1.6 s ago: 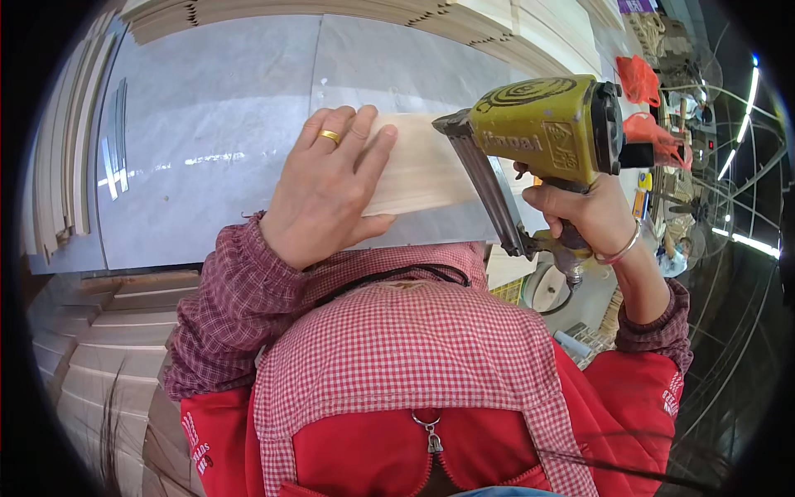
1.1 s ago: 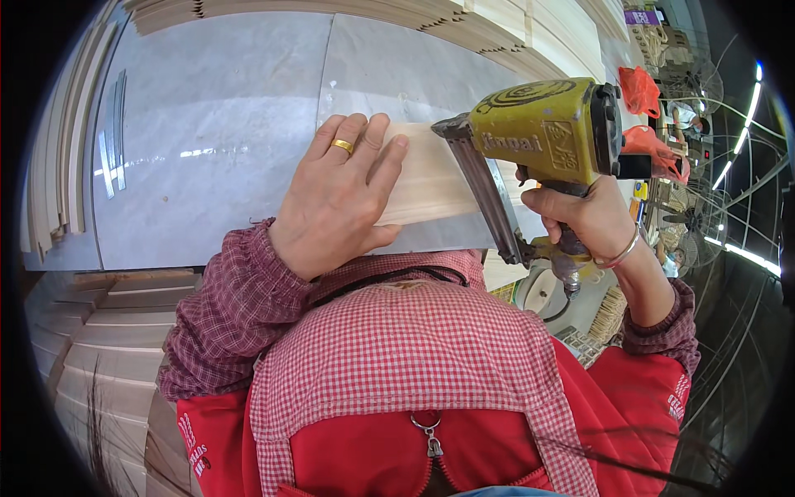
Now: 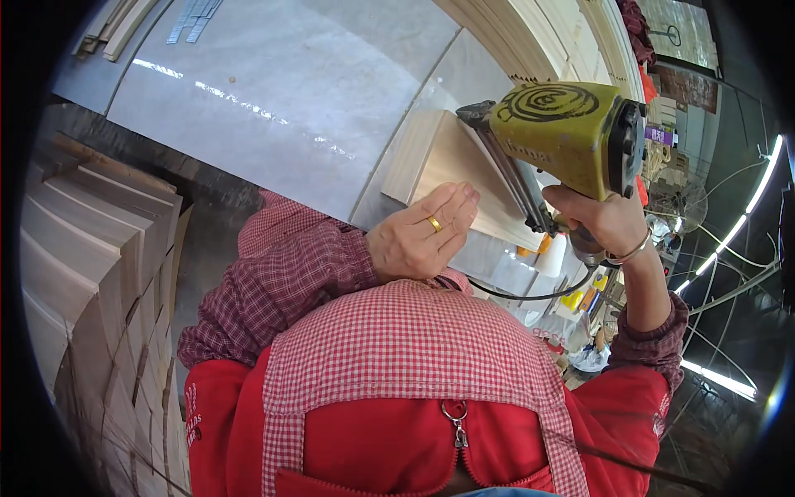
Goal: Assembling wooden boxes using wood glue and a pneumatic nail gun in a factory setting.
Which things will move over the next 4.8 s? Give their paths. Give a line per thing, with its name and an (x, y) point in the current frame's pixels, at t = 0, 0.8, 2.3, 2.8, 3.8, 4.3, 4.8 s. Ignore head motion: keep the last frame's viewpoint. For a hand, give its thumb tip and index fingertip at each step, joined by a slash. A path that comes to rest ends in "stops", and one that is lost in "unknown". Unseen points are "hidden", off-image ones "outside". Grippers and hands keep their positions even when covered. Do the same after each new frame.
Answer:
yellow pneumatic nail gun: (565, 147) (561, 170) (524, 203) (617, 247) (579, 238) (565, 235) (565, 235)
long wooden box: (457, 168) (444, 159) (451, 132) (513, 167) (591, 138) (521, 137) (527, 173)
left hand: (455, 228)/(471, 211) (460, 222)/(471, 206) (451, 236)/(465, 224) (481, 208)/(503, 187) (564, 184)/(562, 102) (460, 181)/(539, 167) (424, 183)/(511, 192)
right hand: (556, 197)/(562, 163) (560, 226)/(557, 196) (544, 254)/(554, 224) (602, 264)/(611, 251) (571, 215)/(585, 199) (623, 145)/(614, 126) (578, 188)/(583, 183)

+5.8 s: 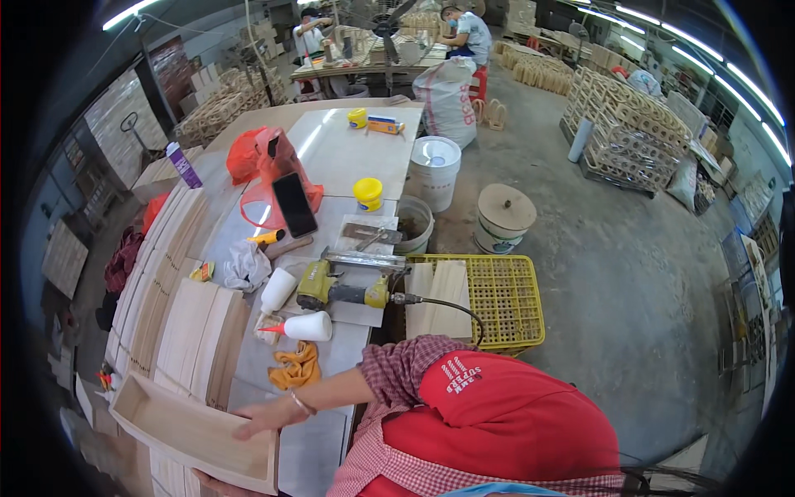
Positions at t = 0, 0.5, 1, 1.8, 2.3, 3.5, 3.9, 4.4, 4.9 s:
long wooden box: (196, 435) outside hidden hidden hidden hidden hidden hidden hidden
white glue bottle with white nozzle: (278, 290) (278, 290) (278, 290) (278, 290) (278, 290) (274, 302) (255, 305) (191, 403) (117, 407)
left hand: (208, 469)/(191, 457) outside unknown
right hand: (238, 434)/(233, 426) outside/(236, 495) outside outside outside (285, 297)/(267, 284) (275, 314)/(254, 293) (198, 380)/(197, 395) (103, 395)/(110, 400)

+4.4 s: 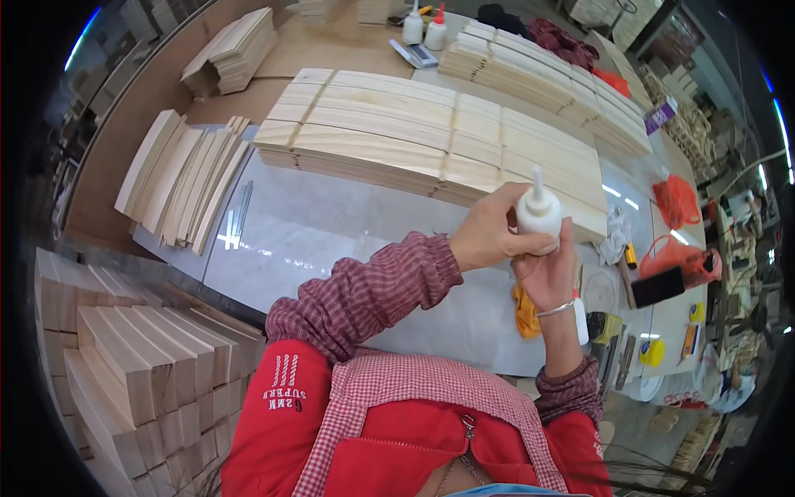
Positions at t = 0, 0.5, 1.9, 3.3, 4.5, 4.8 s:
white glue bottle with white nozzle: (538, 211) (448, 49) (225, 102) (261, 62) (310, 34) (341, 36)
left hand: (539, 242)/(537, 198) (433, 89)/(419, 72) (433, 74)/(427, 59) (431, 90)/(417, 79) (427, 93)/(412, 82) (421, 91)/(406, 79)
right hand: (564, 225)/(532, 207) (510, 43)/(487, 46) (260, 76)/(276, 75) (287, 43)/(303, 36) (332, 17)/(356, 9) (389, 25)/(398, 32)

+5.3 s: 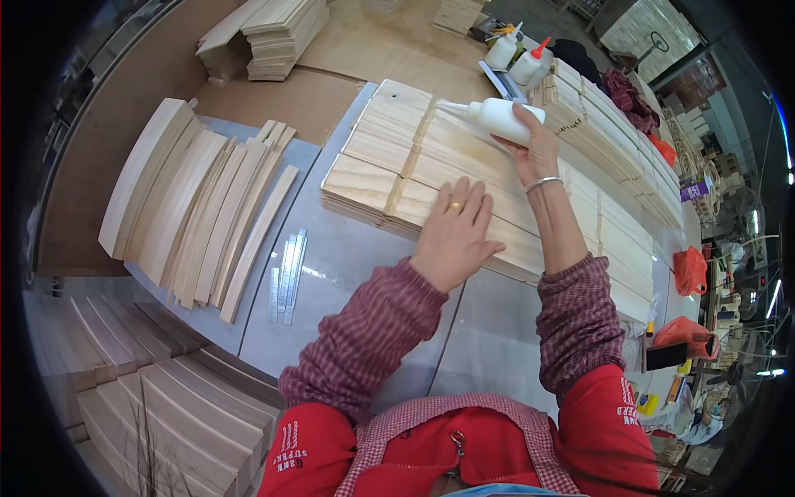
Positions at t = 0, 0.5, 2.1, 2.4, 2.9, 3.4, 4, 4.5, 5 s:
white glue bottle with white nozzle: (507, 119) (496, 109) (492, 132) (489, 141) (488, 164) (478, 189) (485, 215) (659, 282) (664, 301)
right hand: (517, 106)/(517, 110) (501, 94)/(517, 106) (493, 120)/(522, 127) (491, 130)/(517, 135) (489, 156)/(515, 155) (480, 185)/(510, 181) (512, 211)/(520, 203) (672, 289)/(662, 276) (675, 307)/(667, 297)

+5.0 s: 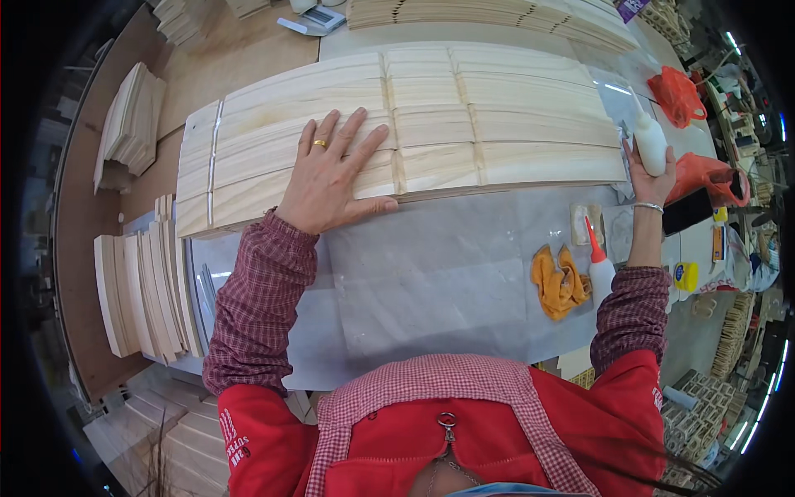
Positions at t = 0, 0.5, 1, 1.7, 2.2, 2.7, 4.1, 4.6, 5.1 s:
white glue bottle with white nozzle: (650, 142) (635, 138) (637, 140) (638, 144) (603, 101) (604, 121) (601, 121) (586, 121) (527, 91)
left hand: (396, 204)/(383, 129) (392, 207)/(381, 131) (405, 207)/(398, 135) (409, 203)/(394, 133) unknown
right hand: (667, 145)/(653, 136) (654, 142)/(641, 133) (656, 143)/(646, 135) (657, 146)/(648, 139) (631, 100)/(612, 90) (632, 120)/(615, 112) (631, 118)/(611, 109) (617, 116)/(599, 109) (558, 77)/(543, 75)

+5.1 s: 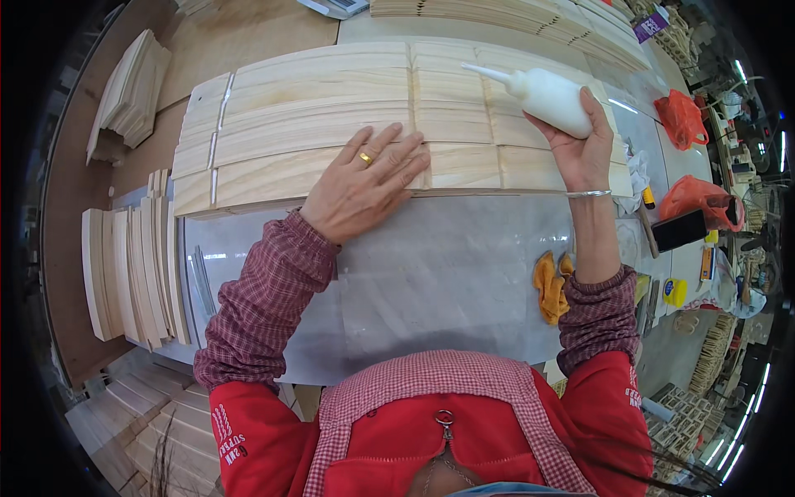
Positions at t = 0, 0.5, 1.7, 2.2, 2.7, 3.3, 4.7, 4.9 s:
white glue bottle with white nozzle: (551, 101) (546, 100) (487, 68) (493, 115) (505, 178) (569, 120) (560, 129) (565, 149)
left hand: (406, 192)/(424, 148) (398, 182)/(406, 133) (366, 133)/(341, 93) (368, 131)/(341, 91) unknown
right hand: (586, 93)/(568, 87) (573, 88)/(559, 84) (489, 55)/(517, 60) (494, 112)/(533, 101) (505, 178)/(546, 157) (589, 113)/(582, 113) (567, 122)/(591, 123) (571, 143)/(597, 141)

